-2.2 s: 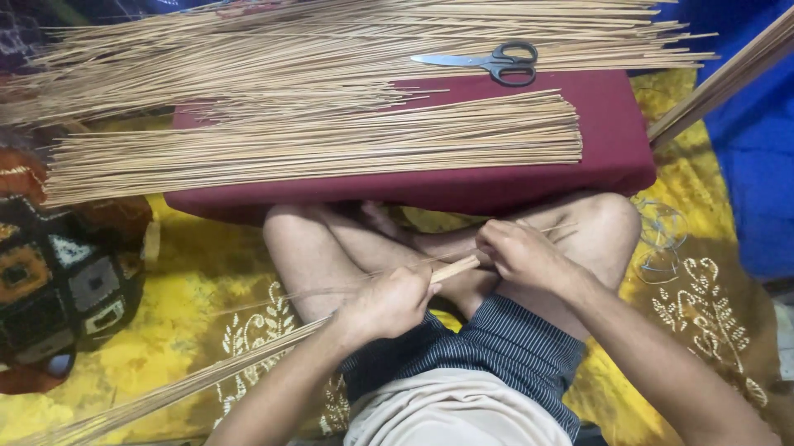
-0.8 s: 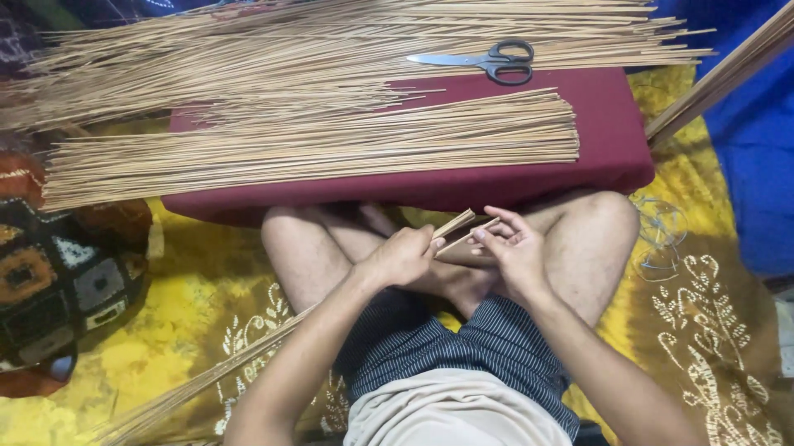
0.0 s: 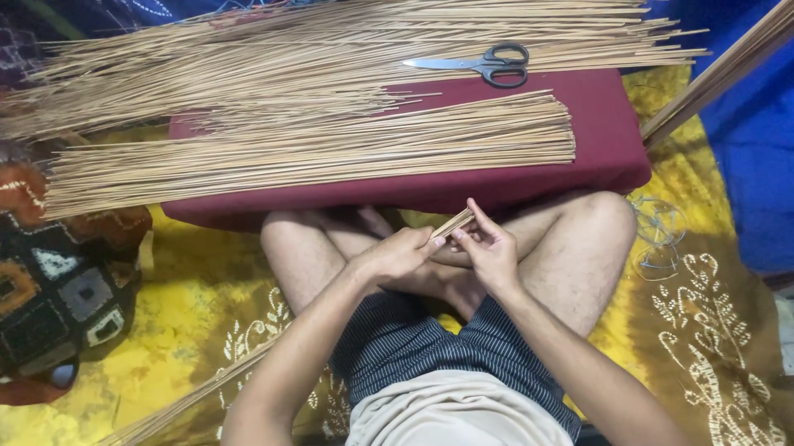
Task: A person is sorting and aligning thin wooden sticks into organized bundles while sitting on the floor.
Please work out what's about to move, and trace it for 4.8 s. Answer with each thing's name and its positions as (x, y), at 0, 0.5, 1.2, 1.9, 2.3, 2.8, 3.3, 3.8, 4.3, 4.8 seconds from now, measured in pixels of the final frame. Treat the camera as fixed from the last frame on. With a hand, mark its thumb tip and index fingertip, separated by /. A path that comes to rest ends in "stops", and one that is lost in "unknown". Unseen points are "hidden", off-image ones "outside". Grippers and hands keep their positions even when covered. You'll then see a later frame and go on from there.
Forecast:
bundle of thin wooden sticks: (283, 337) (288, 327) (254, 323) (250, 308) (259, 349) (257, 337) (257, 358) (259, 333) (260, 348) (261, 357)
left hand: (440, 244)/(426, 255) (469, 289)/(450, 292) (434, 283)/(434, 275) (431, 269)/(427, 268) (453, 279)/(430, 281) (441, 283)/(425, 293) (446, 284)/(440, 287) (435, 280)/(426, 279) (429, 291)/(428, 290) (442, 281)/(430, 295)
right hand: (456, 234)/(471, 200) (508, 195)/(451, 213) (448, 294)/(456, 282) (462, 267)/(472, 259) (462, 254)/(469, 248) (471, 268)/(482, 263) (453, 240)/(473, 245) (462, 264)/(477, 261) (467, 270)/(479, 261) (457, 243)/(468, 249)

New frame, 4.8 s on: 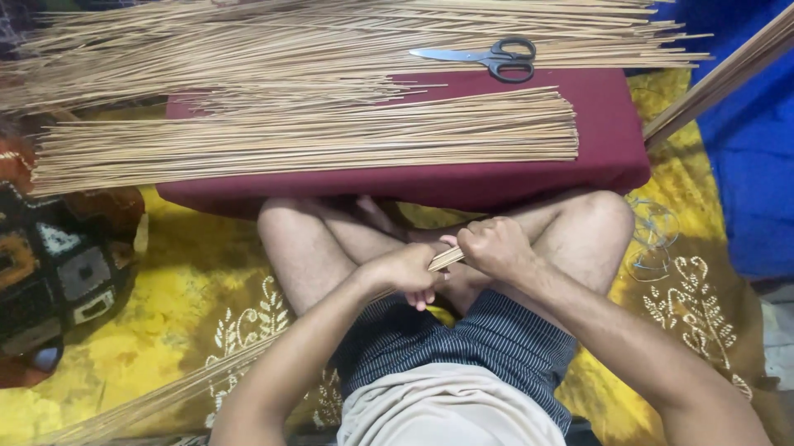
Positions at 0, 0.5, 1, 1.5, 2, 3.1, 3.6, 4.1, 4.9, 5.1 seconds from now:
bundle of thin wooden sticks: (263, 347) (276, 322) (264, 329) (268, 339) (267, 340) (267, 326) (269, 331) (264, 336) (292, 301) (292, 299)
thin wooden stick: hidden hidden hidden hidden hidden (345, 259) (362, 292) (351, 299) hidden hidden
left hand: (448, 276)/(435, 290) (439, 283)/(442, 285) (411, 275)/(411, 283) (396, 263)/(391, 261) (400, 258)/(394, 260) (404, 263)/(399, 265) (428, 268)/(420, 280) (415, 268)/(422, 270) (455, 259)/(428, 257) (455, 260)/(429, 255)
right hand: (462, 239)/(473, 245) (491, 189)/(446, 217) (473, 193)/(461, 205) (482, 139)/(481, 132) (474, 147)/(478, 138) (472, 235)/(478, 239) (464, 261)/(469, 260) (535, 231)/(528, 221) (481, 229)/(494, 200) (478, 230)/(492, 201)

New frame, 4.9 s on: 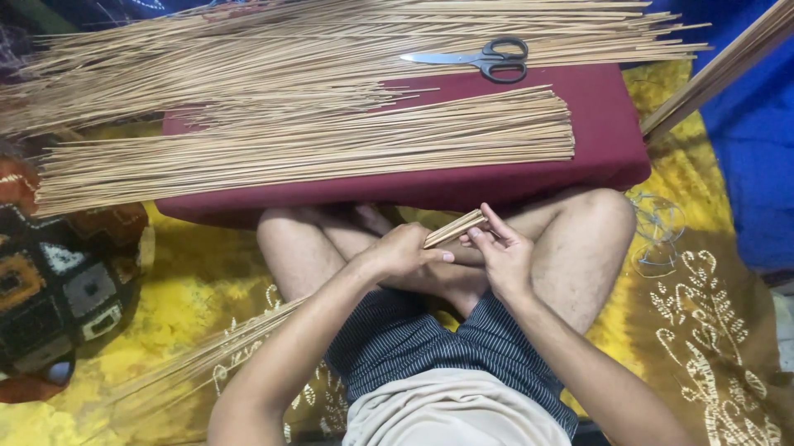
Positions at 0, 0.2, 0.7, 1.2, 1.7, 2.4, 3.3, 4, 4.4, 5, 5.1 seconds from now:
bundle of thin wooden sticks: (288, 311) (288, 309) (286, 313) (273, 316) (251, 313) (250, 336) (260, 355) (273, 333) (268, 345) stops
left hand: (449, 265)/(422, 263) (449, 266)/(424, 261) (449, 258)/(427, 270) (450, 297)/(437, 295) (425, 295)/(415, 295) (445, 293)/(429, 291) (450, 290)/(442, 295) (434, 290)/(434, 293) (403, 266)/(398, 268) stops
right hand: (475, 233)/(487, 205) (472, 235)/(486, 205) (473, 234)/(487, 206) (509, 200)/(452, 217) (481, 204)/(451, 211) (457, 252)/(449, 242) (471, 257)/(466, 248) (508, 190)/(454, 212) (466, 187)/(465, 175) (447, 155)/(450, 151) (450, 151)/(452, 151)

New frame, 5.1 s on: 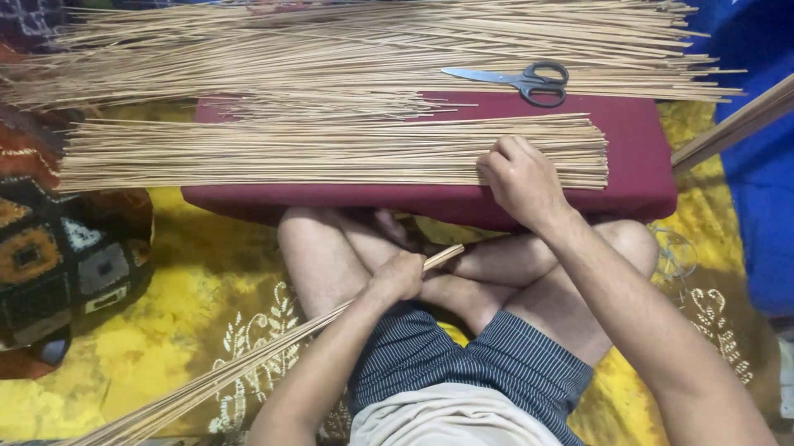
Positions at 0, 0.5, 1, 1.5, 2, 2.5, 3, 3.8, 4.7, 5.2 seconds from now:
bundle of thin wooden sticks: (275, 346) (256, 356) (254, 352) (256, 348) (280, 345) (277, 348) (289, 335) (317, 311) (316, 314) (296, 304)
thin wooden stick: hidden hidden hidden (339, 164) (378, 274) (383, 300) (380, 302) (339, 308) hidden hidden
left hand: (415, 280)/(418, 280) (415, 280)/(418, 278) (417, 280)/(419, 280) (416, 284)/(417, 279) (430, 286)/(434, 284) (448, 296)/(435, 294) (438, 278)/(431, 280) (514, 265)/(486, 265) (503, 267)/(485, 269) (483, 307)/(465, 298)
right hand: (485, 166)/(489, 166) (483, 165)/(482, 161) (482, 163)/(481, 164) (497, 172)/(498, 173) (506, 275)/(501, 271) (497, 292)/(492, 286) (568, 236)/(567, 218) (529, 245)/(538, 222) (530, 248)/(541, 222) (587, 215)/(515, 215)

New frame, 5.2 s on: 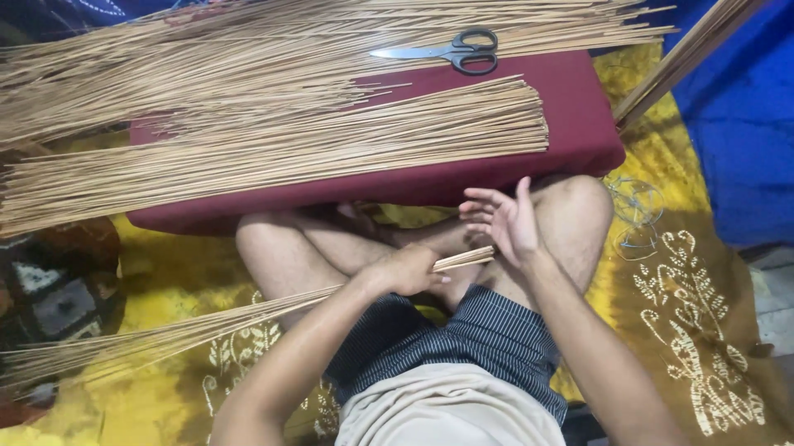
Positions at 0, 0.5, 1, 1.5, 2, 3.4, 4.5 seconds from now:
bundle of thin wooden sticks: (261, 311) (241, 319) (250, 346) (260, 358) (265, 353) (247, 369) (273, 349)
left hand: (446, 285)/(430, 279) (417, 282)/(413, 281) (429, 290)/(424, 292) (433, 288)/(420, 290) (430, 284)/(422, 287) (424, 289)/(425, 295) (391, 267)/(390, 266)
right hand: (533, 180)/(468, 191) (443, 288)/(454, 280) (463, 255)/(456, 249) (458, 250)/(443, 237) (494, 177)/(449, 200) (443, 265)/(435, 254) (447, 166)/(447, 159)

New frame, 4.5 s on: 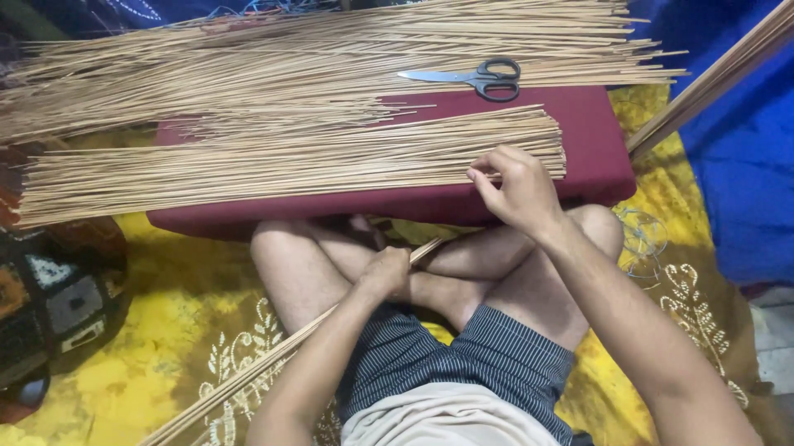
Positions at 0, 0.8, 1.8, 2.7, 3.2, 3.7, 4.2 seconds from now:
bundle of thin wooden sticks: (283, 349) (280, 355) (276, 343) (270, 337) (286, 329) stops
thin wooden stick: hidden hidden (360, 308) (358, 301) (309, 319) hidden hidden
left hand: (404, 275)/(403, 273) (408, 274)/(410, 270) (413, 276)/(405, 269) (424, 270)/(415, 278) (461, 261)/(442, 261) (465, 269)/(443, 264) (458, 268)/(434, 273)
right hand: (472, 178)/(473, 171) (456, 158)/(454, 155) (473, 267)/(471, 265) (532, 235)/(527, 215) (478, 247)/(490, 220) (470, 250)/(493, 212) (514, 225)/(501, 213)

